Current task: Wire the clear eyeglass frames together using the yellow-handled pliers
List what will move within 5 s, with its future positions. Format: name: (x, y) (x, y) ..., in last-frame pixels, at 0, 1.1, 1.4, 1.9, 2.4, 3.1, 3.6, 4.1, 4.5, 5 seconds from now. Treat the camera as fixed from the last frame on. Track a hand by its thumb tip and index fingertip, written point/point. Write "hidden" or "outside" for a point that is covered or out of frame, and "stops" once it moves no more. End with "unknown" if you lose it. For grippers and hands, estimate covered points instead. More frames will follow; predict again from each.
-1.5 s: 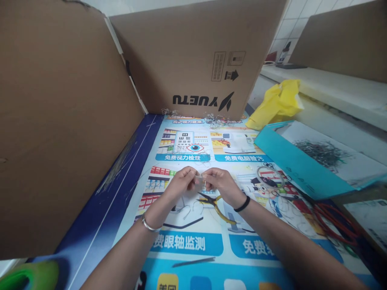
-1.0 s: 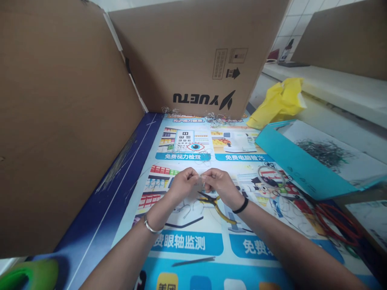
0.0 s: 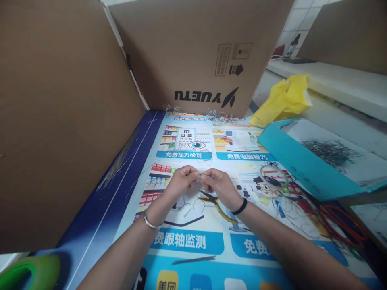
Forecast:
yellow-handled pliers: (218, 201) (218, 201) (218, 201) (215, 192) (221, 188) (209, 179) (216, 178) (211, 187) (207, 193) (208, 194)
left hand: (200, 173)/(199, 177) (198, 175)/(198, 179) (196, 170)/(195, 174) (196, 170)/(196, 172) (197, 170)/(197, 172) (204, 175)/(202, 176) (204, 173)/(207, 174) (193, 164)/(194, 168) stops
right hand: (201, 176)/(203, 180) (201, 177)/(202, 181) (218, 206)/(215, 193) (225, 202)/(219, 195) (219, 190)/(220, 192) (202, 181)/(201, 182) (208, 181)/(209, 184) (210, 185)/(207, 194) (209, 187)/(203, 198) (210, 187)/(203, 199)

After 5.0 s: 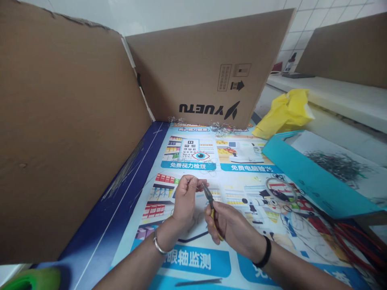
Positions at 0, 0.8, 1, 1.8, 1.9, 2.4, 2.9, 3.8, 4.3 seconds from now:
small clear frame piece with thin wire: (204, 183) (204, 183) (204, 184) (202, 185) (202, 184) (196, 179) (202, 184) stops
left hand: (196, 177)/(197, 182) (197, 180)/(199, 183) (198, 181)/(199, 184) (196, 179)/(197, 182) (196, 178)/(197, 182) (191, 172)/(190, 176) (196, 177)/(197, 181) stops
right hand: (214, 200)/(208, 213) (215, 201)/(208, 214) (215, 202)/(209, 214) (211, 205)/(209, 218) (210, 206)/(209, 219) (209, 210)/(213, 219) (211, 204)/(210, 217) (211, 203)/(213, 215) (210, 205)/(216, 216)

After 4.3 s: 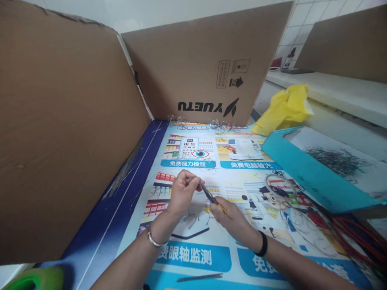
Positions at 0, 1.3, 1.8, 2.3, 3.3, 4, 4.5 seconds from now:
left hand: (200, 178)/(195, 180) (196, 175)/(197, 180) (198, 177)/(199, 182) (200, 181)/(201, 186) (199, 177)/(199, 182) stops

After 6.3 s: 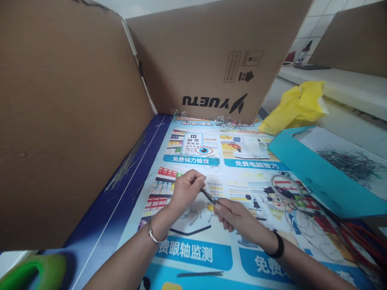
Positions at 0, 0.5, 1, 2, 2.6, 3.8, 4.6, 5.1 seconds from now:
right hand: (215, 204)/(219, 217) (215, 204)/(220, 216) (215, 204)/(219, 217) (216, 205)/(220, 216) (216, 204)/(220, 215) (216, 205)/(223, 216) (216, 207)/(223, 218) (216, 206)/(226, 217)

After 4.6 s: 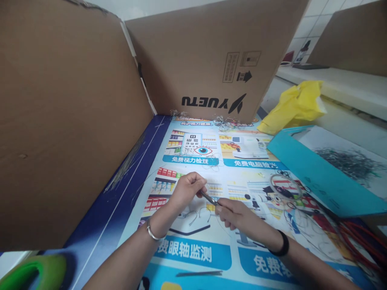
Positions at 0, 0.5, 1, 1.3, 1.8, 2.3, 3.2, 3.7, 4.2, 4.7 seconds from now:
right hand: (215, 206)/(222, 217) (215, 206)/(225, 217) (216, 203)/(217, 218) (217, 203)/(218, 216) (219, 202)/(219, 216) (221, 200)/(220, 212) (219, 201)/(224, 214) (220, 200)/(227, 214) (220, 204)/(225, 212) (220, 203)/(222, 207)

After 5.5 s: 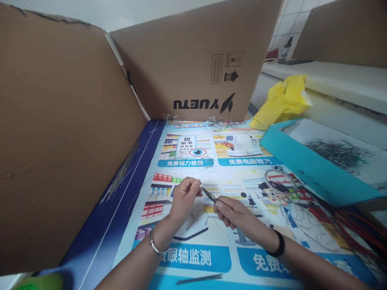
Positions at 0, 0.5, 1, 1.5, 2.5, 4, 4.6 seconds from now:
small clear frame piece with thin wire: (200, 184) (201, 184) (201, 184) (201, 185) (200, 195) (202, 184) (202, 184)
left hand: (199, 181)/(200, 188) (199, 181)/(200, 188) (199, 181)/(200, 190) (200, 182)/(201, 191) (203, 190)/(198, 198) (200, 183)/(201, 191) (200, 184)/(201, 191)

